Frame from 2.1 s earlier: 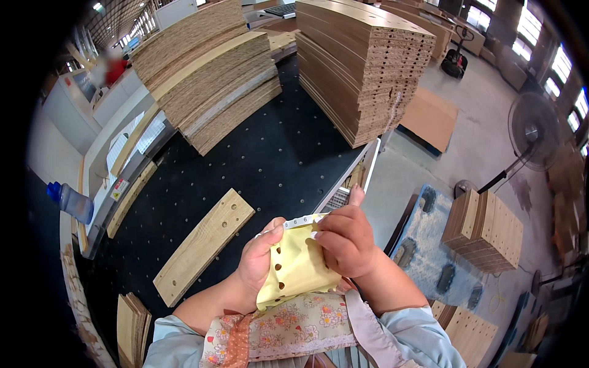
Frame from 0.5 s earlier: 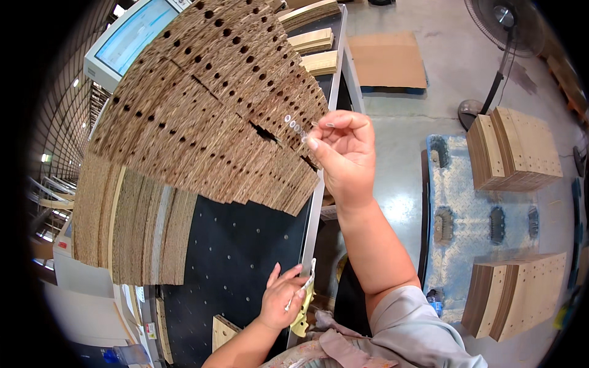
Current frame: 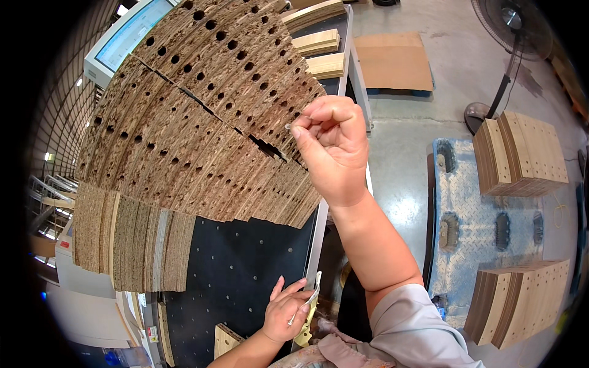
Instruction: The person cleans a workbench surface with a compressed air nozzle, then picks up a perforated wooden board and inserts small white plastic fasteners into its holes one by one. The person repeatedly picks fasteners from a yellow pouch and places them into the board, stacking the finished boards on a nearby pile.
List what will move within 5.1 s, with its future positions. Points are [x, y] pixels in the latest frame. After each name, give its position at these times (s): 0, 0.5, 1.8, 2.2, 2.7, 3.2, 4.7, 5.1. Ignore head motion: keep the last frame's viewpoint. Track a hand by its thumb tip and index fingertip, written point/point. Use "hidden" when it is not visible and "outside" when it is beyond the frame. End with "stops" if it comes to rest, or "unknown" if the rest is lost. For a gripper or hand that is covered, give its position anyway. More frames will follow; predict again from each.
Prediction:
small round white sticker: [288, 127] [288, 126] [286, 128] [280, 123] [280, 123] [274, 118] stops
right hand: [295, 132]/[312, 119] [295, 130]/[305, 120] [293, 132]/[309, 117] [286, 127]/[299, 118] [284, 126]/[323, 109] [281, 141]/[303, 122] [285, 118]/[316, 114] [305, 107]/[341, 109]

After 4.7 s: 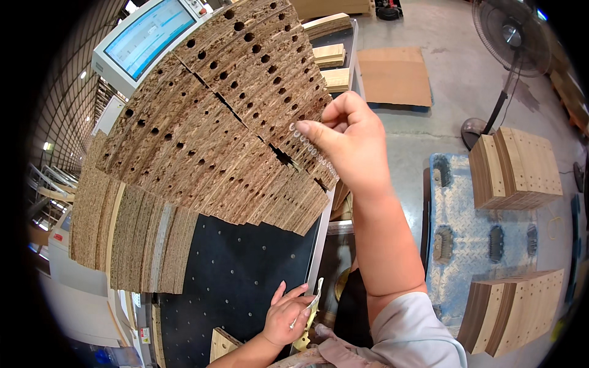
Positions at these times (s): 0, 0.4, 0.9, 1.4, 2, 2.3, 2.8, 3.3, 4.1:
yellow sticker backing sheet: [307, 324] [307, 324] [312, 347] outside outside outside outside outside [310, 321]
left hand: [307, 309]/[307, 313] [307, 307]/[309, 307] [303, 321]/[306, 321] [287, 367]/outside [280, 354]/[279, 361] [283, 348]/[281, 355] [285, 342]/[283, 349] [286, 344]/[283, 351] [310, 305]/[310, 302]
right hand: [300, 130]/[329, 127] [319, 120]/[351, 124] [327, 324]/[322, 311] outside outside/[279, 366] [299, 365]/[282, 357] [303, 361]/[290, 352] [305, 354]/[290, 351] [329, 278]/[325, 271]

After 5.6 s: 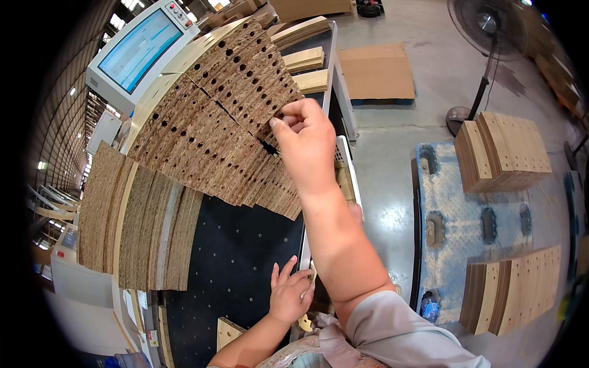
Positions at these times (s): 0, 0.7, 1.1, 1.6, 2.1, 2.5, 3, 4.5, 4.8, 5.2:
yellow sticker backing sheet: [307, 304] [309, 301] [309, 302] [309, 302] [310, 300] [312, 294] stops
small round white sticker: [273, 121] [273, 120] [284, 114] [268, 118] [266, 120] [269, 116] [272, 111] [261, 114] [259, 115] [258, 117]
right hand: [276, 123]/[287, 119] [275, 123]/[293, 118] [284, 112]/[293, 107] [277, 122]/[279, 116] [280, 130]/[277, 125] [280, 128]/[275, 120] [273, 111]/[303, 99] [271, 115]/[276, 104] [270, 115]/[278, 105] [271, 119]/[270, 111]

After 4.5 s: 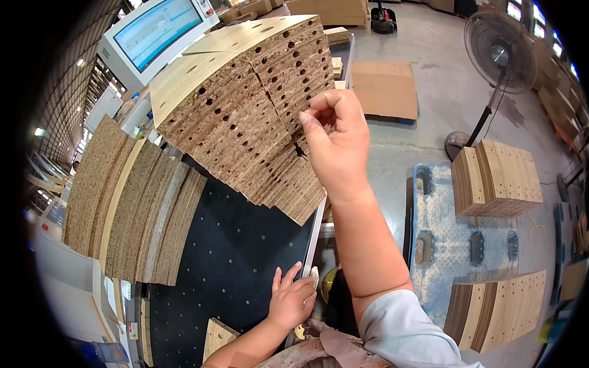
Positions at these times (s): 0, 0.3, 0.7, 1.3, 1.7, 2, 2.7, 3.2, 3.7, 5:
yellow sticker backing sheet: [311, 300] [311, 299] [312, 299] [308, 299] [305, 302] [309, 319] [296, 350] [290, 354] [284, 350] [285, 343]
small round white sticker: hidden hidden hidden hidden hidden hidden hidden [274, 340] [269, 334] [265, 320]
left hand: [314, 295]/[312, 294] [313, 295]/[312, 295] [314, 295]/[312, 295] [313, 294]/[311, 293] [309, 287]/[311, 280] [308, 300]/[309, 300] [272, 329]/[277, 327] [276, 339]/[276, 335] [275, 331]/[277, 329] [271, 315]/[277, 320]
right hand: [307, 117]/[316, 107] [306, 116]/[318, 109] [306, 121]/[311, 113] [304, 111]/[344, 104] [332, 181]/[344, 183] [325, 302]/[325, 291] [300, 334]/[294, 321] [291, 341]/[273, 341] [294, 345]/[275, 343] [289, 332]/[273, 328]

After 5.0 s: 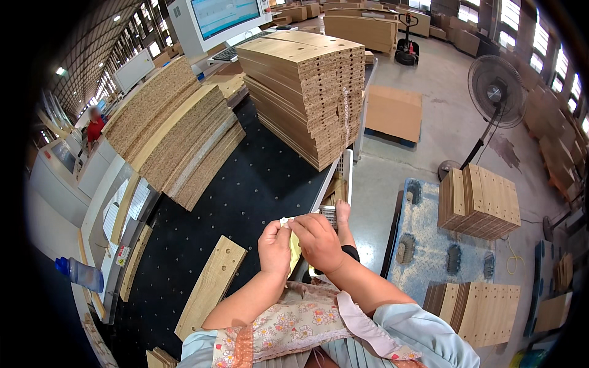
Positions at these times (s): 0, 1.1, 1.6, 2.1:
yellow sticker backing sheet: [294, 248] [303, 227] [305, 235] [304, 234]
small round white sticker: [284, 222] [341, 142] [340, 92] [341, 90]
left hand: [287, 224]/[292, 227] [301, 200]/[299, 202] [309, 219]/[308, 216] [310, 218]/[309, 216]
right hand: [301, 235]/[293, 222] [344, 141]/[343, 138] [343, 92]/[343, 89] [343, 93]/[344, 91]

